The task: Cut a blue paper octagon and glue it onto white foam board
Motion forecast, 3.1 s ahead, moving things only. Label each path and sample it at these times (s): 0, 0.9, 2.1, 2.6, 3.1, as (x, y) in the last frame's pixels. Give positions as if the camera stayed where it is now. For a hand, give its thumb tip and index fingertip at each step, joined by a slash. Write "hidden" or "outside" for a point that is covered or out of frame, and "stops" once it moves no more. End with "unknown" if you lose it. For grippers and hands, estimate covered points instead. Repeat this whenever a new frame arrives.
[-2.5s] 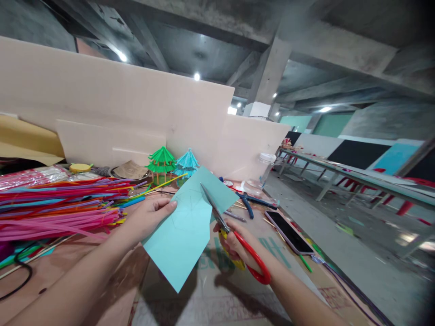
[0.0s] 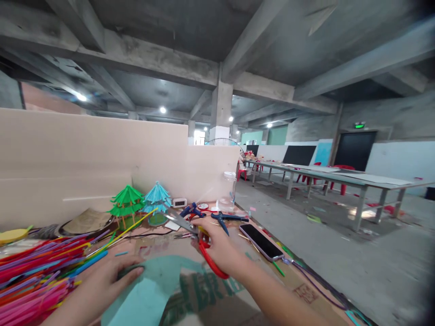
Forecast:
light blue paper sheet: (148, 292) (168, 259) (128, 266) (136, 249) (125, 221)
red-handled scissors: (201, 239) (201, 238) (197, 258) (196, 259) (192, 263)
left hand: (145, 269)/(148, 267) (151, 258)/(147, 262) (119, 257)/(117, 252) (118, 247)/(114, 243) (111, 227)/(108, 227)
right hand: (193, 244)/(188, 227) (188, 253)/(188, 238) (185, 260)/(185, 255) (184, 262)/(184, 257) (184, 268)/(179, 268)

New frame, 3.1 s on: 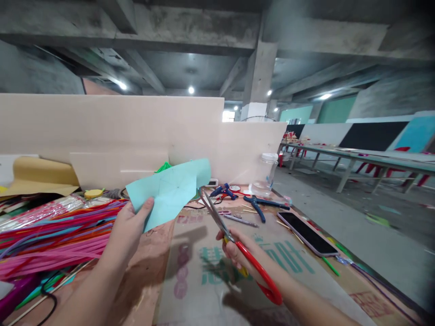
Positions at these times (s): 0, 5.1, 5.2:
light blue paper sheet: (169, 192) (184, 208) (183, 208)
left hand: (159, 196)/(156, 196) (175, 208)/(169, 211) (173, 208)/(167, 213)
right hand: (226, 243)/(218, 241) (233, 236)/(224, 235) (235, 236)/(224, 234)

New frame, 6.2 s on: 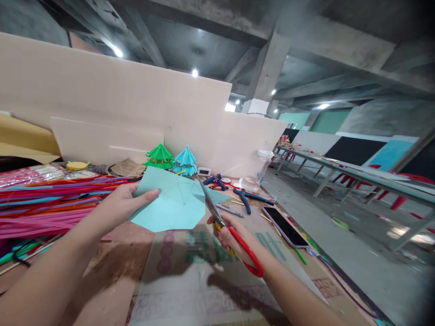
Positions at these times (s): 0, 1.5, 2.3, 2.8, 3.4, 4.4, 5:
light blue paper sheet: (171, 199) (198, 209) (149, 164) (148, 165) (169, 177) (170, 180) (171, 180)
red-handled scissors: (226, 228) (238, 215) (222, 227) (221, 227) (225, 225) stops
left hand: (161, 190)/(155, 201) (189, 214)/(181, 224) (157, 177)/(155, 194) (161, 180)/(159, 193) (178, 193)/(174, 207) (178, 197)/(177, 211) (180, 197)/(178, 214)
right hand: (219, 228)/(210, 226) (220, 220)/(223, 207) (213, 232)/(208, 230) (211, 228)/(207, 227) (216, 225)/(211, 225) stops

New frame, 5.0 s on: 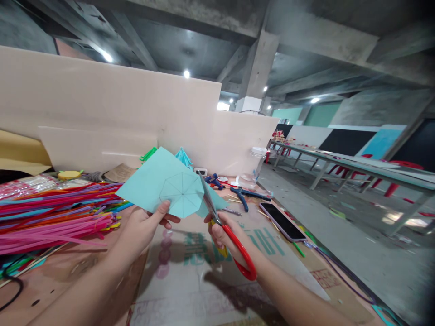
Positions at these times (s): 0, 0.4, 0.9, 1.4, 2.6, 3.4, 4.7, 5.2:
right hand: (212, 224)/(207, 224) (212, 224)/(206, 223) (212, 224)/(207, 224) (212, 224)/(207, 224) (211, 226)/(208, 224) (211, 226)/(208, 223) (209, 227)/(207, 224) (211, 233)/(201, 229)

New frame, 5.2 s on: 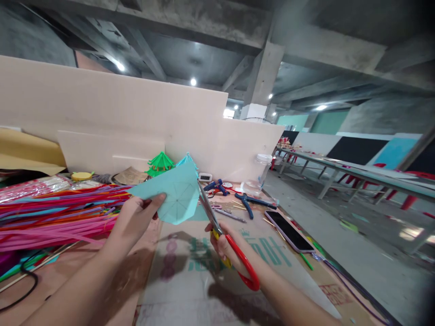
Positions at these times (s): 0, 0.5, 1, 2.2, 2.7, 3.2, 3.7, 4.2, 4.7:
left hand: (169, 195)/(157, 210) (167, 196)/(163, 204) (169, 197)/(162, 212) (170, 198)/(159, 219) stops

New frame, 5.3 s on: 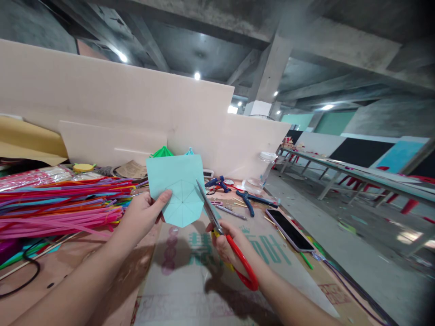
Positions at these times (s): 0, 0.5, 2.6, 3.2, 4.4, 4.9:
light blue paper sheet: (177, 187) (178, 188) (188, 187) stops
left hand: (173, 191)/(161, 211) (172, 191)/(161, 212) (175, 192)/(171, 199) (178, 193)/(177, 193) stops

